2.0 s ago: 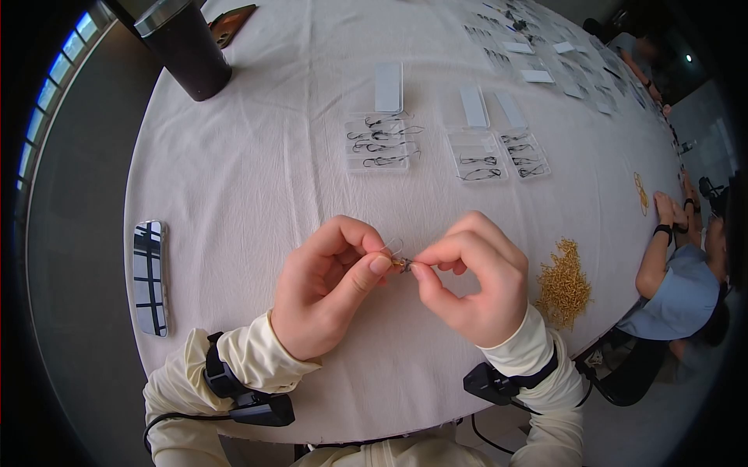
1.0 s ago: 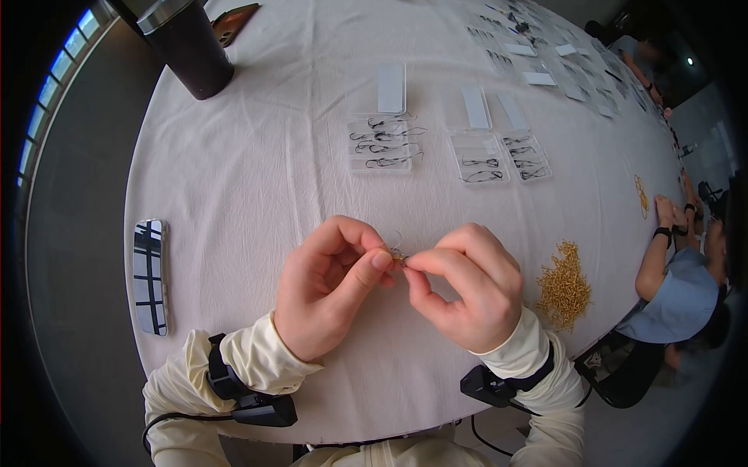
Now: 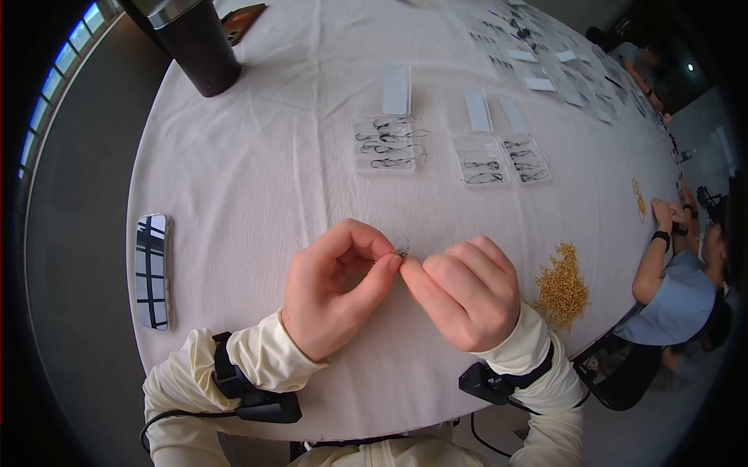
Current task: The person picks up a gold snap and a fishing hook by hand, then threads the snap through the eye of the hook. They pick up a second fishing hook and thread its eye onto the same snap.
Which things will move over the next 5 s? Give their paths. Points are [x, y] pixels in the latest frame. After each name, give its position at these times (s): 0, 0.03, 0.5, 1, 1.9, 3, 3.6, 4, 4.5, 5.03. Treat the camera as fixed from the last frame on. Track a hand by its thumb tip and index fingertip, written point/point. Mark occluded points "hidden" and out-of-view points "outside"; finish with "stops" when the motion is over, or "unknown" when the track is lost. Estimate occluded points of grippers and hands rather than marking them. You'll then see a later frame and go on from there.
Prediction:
right hand: [423, 276]/[423, 264] [422, 276]/[423, 264] [442, 260]/[447, 252] [415, 269]/[415, 265] [423, 260]/[425, 252] [427, 266]/[430, 257] [428, 271]/[410, 247] [433, 282]/[405, 247] [420, 263]/[412, 246] [421, 264]/[423, 257]

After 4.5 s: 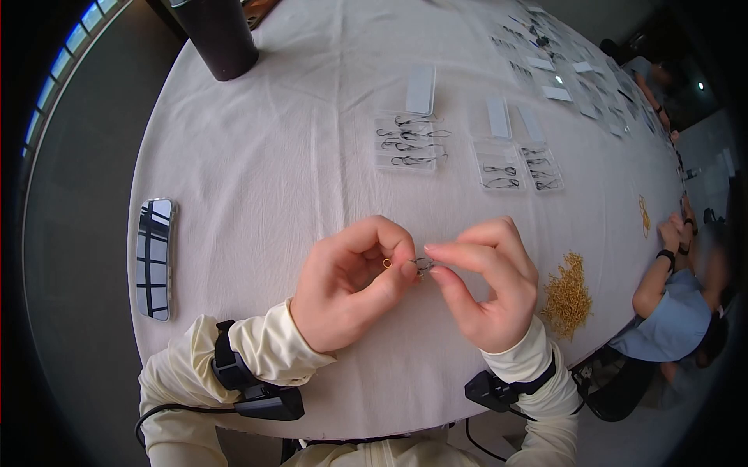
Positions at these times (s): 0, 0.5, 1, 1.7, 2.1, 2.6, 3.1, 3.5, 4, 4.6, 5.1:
gold snap with black fishing hooks: [421, 265] [429, 261] [423, 264] [428, 332] [434, 287] [425, 284] [427, 279] [429, 280] [432, 275] [430, 267] [426, 264]
left hand: [406, 270]/[407, 264] [418, 270]/[411, 265] [414, 272]/[412, 265] [417, 320]/[428, 325] [420, 282]/[422, 286] [413, 268]/[412, 275] [419, 277]/[413, 277] [418, 277]/[414, 279] [421, 278]/[418, 274] [421, 275]/[413, 273] [412, 276]/[409, 271]
right hand: [440, 265]/[436, 248] [441, 267]/[446, 259] [433, 276]/[440, 268] [435, 317]/[435, 305] [451, 278]/[456, 273] [441, 280]/[446, 276] [440, 271]/[446, 271] [444, 278]/[456, 274] [447, 277]/[458, 274] [450, 268]/[459, 267] [445, 277]/[449, 266]

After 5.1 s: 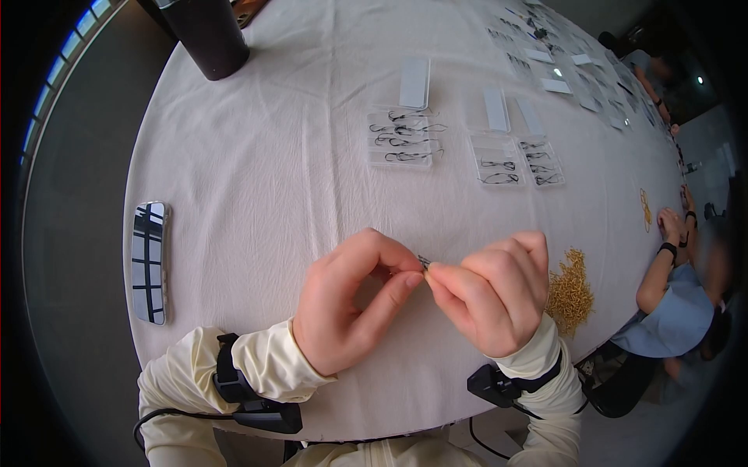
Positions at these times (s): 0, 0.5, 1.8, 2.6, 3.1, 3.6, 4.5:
gold snap with black fishing hooks: [423, 264] [419, 256] [423, 278] [425, 282] [429, 275] stops
left hand: [408, 277]/[405, 272] [407, 277]/[409, 266] [408, 279]/[409, 274] [413, 289]/[413, 280] [412, 282]/[412, 275] [418, 281]/[416, 277] [419, 288]/[416, 284]
right hand: [443, 276]/[447, 266] [434, 290]/[435, 262] [430, 279]/[420, 251] [436, 281]/[431, 269] [439, 273]/[434, 266] [439, 282]/[436, 279] [444, 280]/[442, 273]

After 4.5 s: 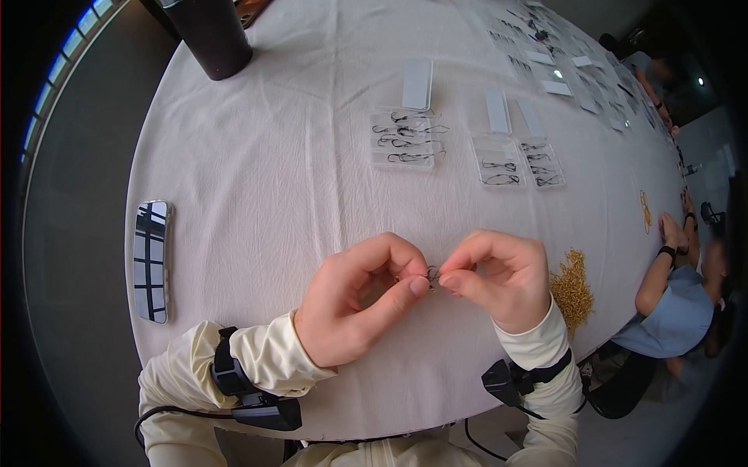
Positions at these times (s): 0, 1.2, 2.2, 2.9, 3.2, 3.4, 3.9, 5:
left hand: [419, 287]/[417, 283] [404, 270]/[413, 271] [414, 273]/[422, 274] [419, 272]/[424, 282] [420, 276]/[425, 282] [422, 276]/[425, 284] [424, 282]/[427, 283] [411, 270]/[427, 264]

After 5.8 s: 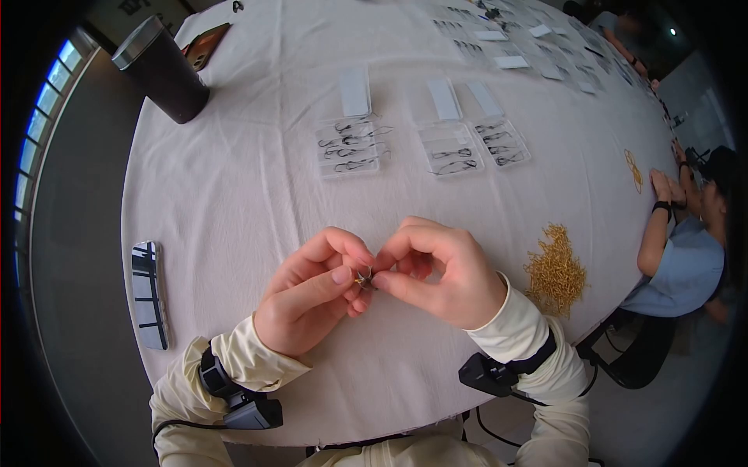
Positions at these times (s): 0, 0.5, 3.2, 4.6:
gold snap with black fishing hooks: [365, 279] [370, 287] [391, 265] [394, 273]
left hand: [342, 267]/[359, 255] [347, 278]/[363, 256] [371, 275]/[380, 269] [368, 288]/[370, 278]
right hand: [378, 282]/[385, 269] [402, 284]/[408, 276] unknown

